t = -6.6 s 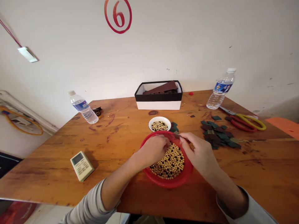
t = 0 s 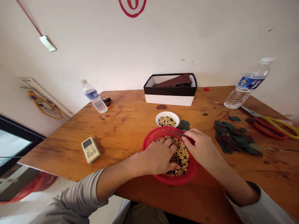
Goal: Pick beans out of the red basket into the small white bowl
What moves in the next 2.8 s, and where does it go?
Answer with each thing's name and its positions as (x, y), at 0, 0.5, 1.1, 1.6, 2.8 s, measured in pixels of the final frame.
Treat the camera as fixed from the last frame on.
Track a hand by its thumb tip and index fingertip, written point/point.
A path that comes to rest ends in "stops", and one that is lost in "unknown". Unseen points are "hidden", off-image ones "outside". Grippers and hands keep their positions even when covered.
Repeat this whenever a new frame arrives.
red plastic basket: (170, 156) (170, 156) (171, 156) (173, 156) (161, 162)
brown sandpaper square: (179, 133) (180, 132) (180, 131) (181, 134) (177, 145)
left hand: (179, 166)/(176, 149) (169, 147)/(175, 151) (170, 163)/(173, 164) (163, 136)/(167, 135) (152, 129)/(153, 130)
right hand: (185, 136)/(184, 141) (184, 136)/(183, 140) (185, 135)/(186, 140) (187, 137)/(182, 139) (187, 144)/(184, 146)

